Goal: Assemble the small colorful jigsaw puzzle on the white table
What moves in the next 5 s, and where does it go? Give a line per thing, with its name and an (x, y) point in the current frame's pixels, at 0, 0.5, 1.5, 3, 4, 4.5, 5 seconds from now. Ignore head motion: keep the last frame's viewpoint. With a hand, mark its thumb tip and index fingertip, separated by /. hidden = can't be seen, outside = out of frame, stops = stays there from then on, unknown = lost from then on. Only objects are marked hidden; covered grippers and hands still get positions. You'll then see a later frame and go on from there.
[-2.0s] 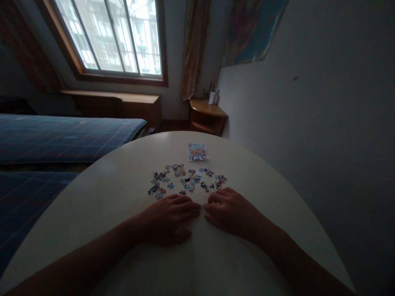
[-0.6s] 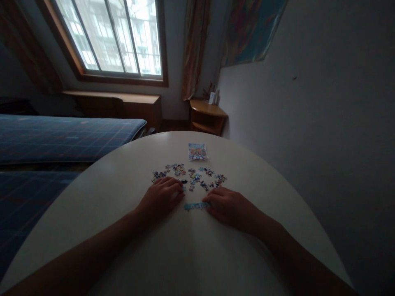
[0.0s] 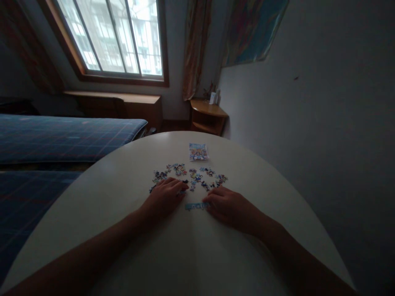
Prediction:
left hand: (182, 193)/(187, 189) (181, 196)/(189, 193) (200, 236)/(212, 215) (185, 209)/(187, 208) (165, 197)/(167, 193) (164, 190)/(166, 192) (162, 187)/(161, 191)
right hand: (210, 208)/(203, 204) (210, 209)/(203, 203) (218, 197)/(213, 198) (218, 198)/(215, 200) (225, 191)/(220, 192) (226, 187)/(222, 187) (223, 189)/(220, 190)

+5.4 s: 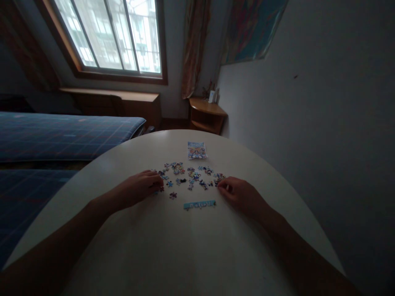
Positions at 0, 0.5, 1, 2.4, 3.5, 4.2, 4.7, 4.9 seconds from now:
pale blue puzzle piece: (191, 187) (191, 187) (191, 187) hidden hidden (202, 216) (199, 215) (199, 215)
left hand: (161, 185)/(161, 189) (162, 185)/(163, 187) (164, 186)/(165, 189) (187, 202)/(195, 192) (187, 213)/(195, 211) (188, 205)/(195, 206) (189, 206)/(195, 207) (188, 206)/(191, 207)
right hand: (221, 188)/(218, 189) (221, 188)/(218, 189) (220, 188)/(218, 189) (202, 198)/(195, 184) (208, 193)/(204, 193) (210, 220)/(203, 216) (203, 221)/(198, 215) (204, 221)/(200, 213)

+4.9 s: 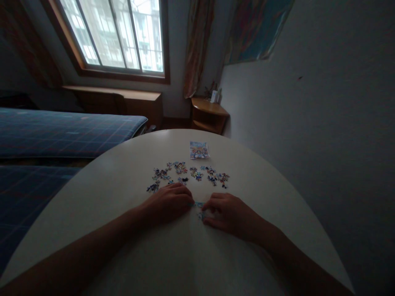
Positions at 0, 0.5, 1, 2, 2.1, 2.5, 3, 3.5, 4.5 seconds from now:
left hand: (190, 206)/(193, 207) (191, 208)/(192, 209) (189, 208)/(191, 210) (190, 208)/(193, 211) (191, 207)/(193, 211) (191, 208)/(193, 211) (190, 212)/(199, 211) (191, 218)/(193, 216) (190, 216)/(196, 214)
right hand: (206, 221)/(202, 213) (203, 225)/(203, 218) (204, 219)/(201, 216) (204, 214)/(200, 210) (204, 213)/(200, 210) (203, 214)/(198, 210) (203, 215)/(203, 215) (202, 213)/(204, 215) (205, 203)/(200, 201)

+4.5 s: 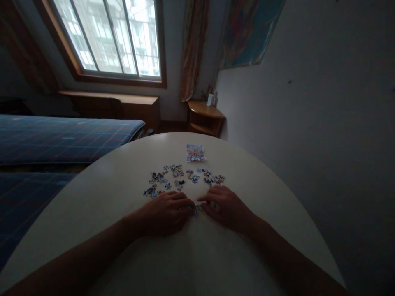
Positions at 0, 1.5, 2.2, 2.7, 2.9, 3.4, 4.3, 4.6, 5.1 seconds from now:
turquoise puzzle piece: hidden (213, 197) (207, 205) stops
left hand: (187, 219)/(194, 216) (187, 230)/(205, 217) (188, 223)/(201, 210) stops
right hand: (202, 205)/(197, 203) (216, 198)/(215, 197) (212, 208)/(209, 205) (213, 207)/(210, 203) (214, 208)/(210, 202) (213, 208)/(208, 208) (221, 189)/(217, 188) (224, 181)/(219, 176) (212, 193)/(206, 185)

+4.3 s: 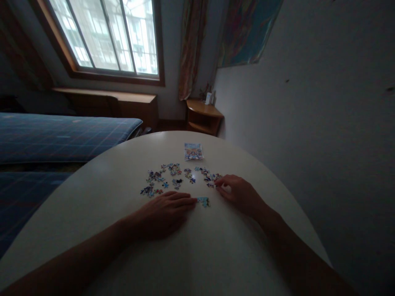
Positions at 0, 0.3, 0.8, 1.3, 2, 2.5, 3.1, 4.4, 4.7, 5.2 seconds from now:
left hand: (184, 218)/(199, 208) (184, 219)/(198, 206) (183, 220)/(198, 206) (183, 219)/(197, 206) (185, 221)/(199, 207) (159, 178)/(162, 177) (160, 179)/(160, 181) (192, 201)/(190, 208) (182, 205)/(188, 204) (182, 209)/(189, 207)
right hand: (219, 187)/(215, 186) (222, 179)/(217, 175) (210, 192)/(204, 184) (209, 196)/(200, 192) (209, 187)/(206, 183) (224, 175)/(222, 172) (226, 183)/(224, 182) (196, 201)/(194, 196) (200, 203)/(197, 199) (199, 209)/(195, 204)

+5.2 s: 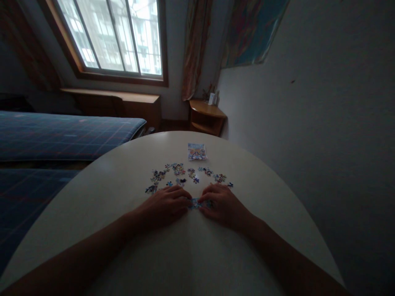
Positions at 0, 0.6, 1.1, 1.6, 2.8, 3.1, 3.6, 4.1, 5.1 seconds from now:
left hand: (185, 209)/(192, 206) (187, 210)/(195, 207) (187, 213)/(195, 207) (153, 188)/(153, 186) (155, 186)/(158, 185) (156, 187)/(156, 187) (155, 187)/(156, 186) (157, 187)/(156, 187) (155, 192)/(157, 190)

